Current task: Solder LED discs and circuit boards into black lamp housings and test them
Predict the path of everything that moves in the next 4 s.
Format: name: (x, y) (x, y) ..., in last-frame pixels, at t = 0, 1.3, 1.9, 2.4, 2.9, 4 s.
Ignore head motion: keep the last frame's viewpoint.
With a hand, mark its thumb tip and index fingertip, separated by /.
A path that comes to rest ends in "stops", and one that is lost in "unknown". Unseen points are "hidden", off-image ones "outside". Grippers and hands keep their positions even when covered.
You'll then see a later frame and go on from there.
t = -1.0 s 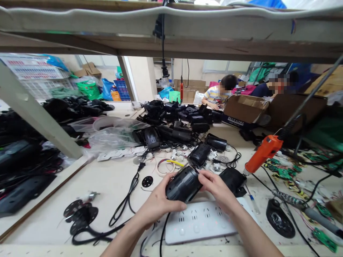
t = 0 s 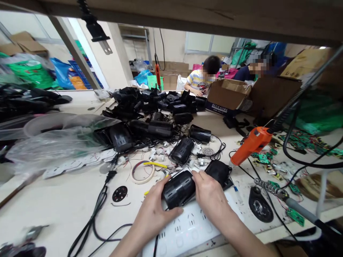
black lamp housing base: (180, 191) (185, 189) (188, 189) (187, 188) (188, 187) (188, 191)
black lamp housing cover: (179, 189) (185, 186) (187, 186) (187, 185) (188, 184) (187, 188)
orange electric screwdriver: (251, 146) (267, 148) (236, 181) (218, 184) (222, 190) (198, 160)
black power cord with plug: (156, 245) outside stops
left hand: (179, 208)/(171, 177) (188, 201)/(180, 172) (188, 195)/(187, 176) (187, 190)/(183, 181) stops
right hand: (198, 179)/(190, 173) (248, 153)/(249, 134) (256, 194)/(210, 167) (243, 201)/(191, 180) (238, 213)/(193, 184) (215, 176)/(183, 157)

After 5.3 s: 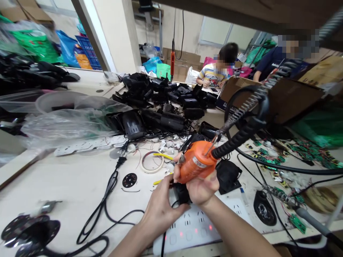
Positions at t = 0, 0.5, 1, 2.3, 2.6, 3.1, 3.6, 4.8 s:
black lamp housing base: (181, 196) (184, 195) (185, 189) (186, 188) (185, 188) (187, 186) stops
black lamp housing cover: (181, 193) (184, 192) (186, 185) (186, 184) (185, 183) (186, 182) (187, 181) (219, 152)
orange electric screwdriver: (196, 162) (230, 171) (227, 209) (272, 149) stops
left hand: (183, 202)/(178, 180) (184, 201)/(181, 182) (181, 200)/(181, 180) (179, 204)/(177, 181) (178, 204)/(176, 181) (181, 205)/(175, 174) (181, 204)/(173, 172) (173, 207)/(162, 183)
right hand: (216, 170)/(179, 160) (263, 201)/(201, 165) (259, 250)/(195, 198) (179, 206)/(193, 167) (181, 200)/(191, 167) stops

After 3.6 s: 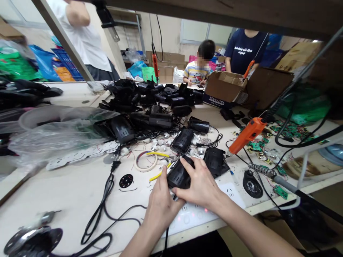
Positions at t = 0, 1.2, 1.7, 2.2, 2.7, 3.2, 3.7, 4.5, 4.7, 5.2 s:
black lamp housing base: (180, 176) (179, 175) (179, 175) (180, 175) (180, 173) (173, 175) (171, 177) (166, 181) stops
black lamp housing cover: (180, 173) (206, 143) stops
LED disc with honeycomb lens: hidden (181, 169) (181, 169) (180, 172) (181, 170) (176, 167) (174, 169) (167, 174) stops
left hand: (176, 194)/(165, 167) (168, 197)/(155, 178) (175, 192)/(164, 172) (177, 177)/(173, 170) (175, 175)/(174, 171) (166, 179)/(164, 188) (162, 184)/(163, 186) (153, 188)/(155, 192) (151, 193)/(158, 194) (155, 197)/(161, 197)

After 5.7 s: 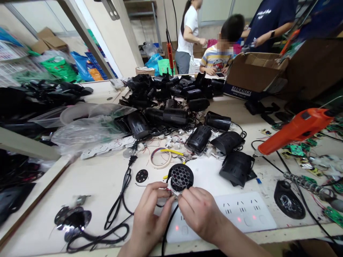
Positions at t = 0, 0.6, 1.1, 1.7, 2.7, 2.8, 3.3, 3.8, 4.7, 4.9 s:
black lamp housing base: (179, 184) (183, 176) (184, 175) (183, 174) (183, 176) (183, 175) (185, 173) (193, 172) stops
LED disc with honeycomb lens: (180, 178) (188, 169) stops
small green circuit board: hidden (178, 186) (178, 185) (175, 184) (176, 188) (177, 188) (183, 182) (188, 186) (188, 190) (191, 193)
left hand: (167, 196)/(170, 196) (161, 187)/(161, 188) (171, 185)/(171, 184) (168, 179)/(167, 179) (176, 190)/(168, 185) (175, 188)/(168, 185) (179, 193)/(173, 179) (183, 190)/(180, 174) (187, 196)/(178, 179) (189, 199)/(182, 180)
right hand: (180, 202)/(181, 211) (187, 185)/(186, 196) (187, 183)/(185, 193) (184, 186)/(185, 197) (187, 188)/(184, 191) (184, 191)/(181, 193) (184, 189)/(186, 191) (190, 189)/(195, 198) (195, 202)/(187, 202) (200, 207)/(194, 208)

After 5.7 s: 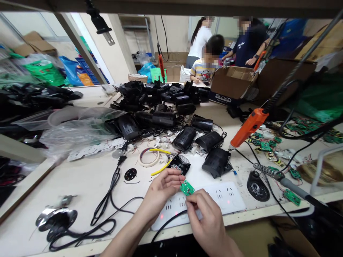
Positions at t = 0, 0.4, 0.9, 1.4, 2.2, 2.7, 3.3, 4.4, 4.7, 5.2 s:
small green circuit board: (187, 188) (187, 188) (187, 188) (187, 187) (188, 185) (186, 176) (187, 185) (187, 185) hidden hidden
black power cord with plug: (162, 228) (162, 228) (162, 228) (162, 228) (162, 228) (162, 228) outside (208, 186) (196, 183) (195, 188)
left hand: (179, 190)/(181, 174) (181, 184)/(180, 173) (183, 185)/(180, 174) (183, 185)/(180, 175) (183, 185)/(181, 177) (169, 201)/(165, 199) outside (162, 195)/(160, 195) (153, 198)/(152, 199) (165, 223)/(164, 191)
right hand: (193, 201)/(187, 207) (192, 201)/(186, 206) (193, 202)/(186, 207) (195, 199)/(189, 205) (198, 195)/(192, 199) (195, 179)/(190, 183) (181, 255)/(171, 247) (203, 199)/(204, 201) (196, 198)/(200, 202) (197, 202)/(199, 206)

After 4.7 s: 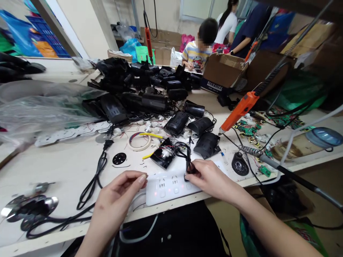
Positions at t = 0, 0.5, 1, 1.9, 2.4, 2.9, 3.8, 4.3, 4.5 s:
black lamp housing base: (164, 153) (164, 153) (164, 153) (174, 150) (173, 149) (172, 147) (175, 155) stops
LED disc with honeycomb lens: (166, 151) (166, 151) (166, 151) (172, 149) (175, 148) (175, 146) (178, 155) stops
small green circuit board: hidden hidden hidden (179, 154) (178, 157) (180, 160) (188, 170) (192, 173) (191, 173)
black power cord with plug: (188, 163) (186, 167) (188, 168) (218, 168) (237, 170) stops
soldering iron: (279, 167) (279, 167) (279, 167) (279, 167) (279, 167) (279, 167) (279, 167) (285, 170) (294, 175)
left hand: (147, 176)/(145, 179) (157, 200)/(157, 172) (157, 199)/(161, 176) (174, 156)/(177, 157) (168, 152)/(172, 157) (170, 156)/(174, 160) (184, 172)/(185, 175) (186, 172)/(187, 172) (185, 172)/(187, 172)
right hand: (188, 175)/(192, 178) (189, 179)/(191, 182) (187, 173)/(190, 175) (233, 156)/(224, 148) (189, 148)/(184, 146) (192, 150)/(184, 147) (207, 172)/(195, 167) (268, 162)/(275, 158) (276, 161)/(268, 155)

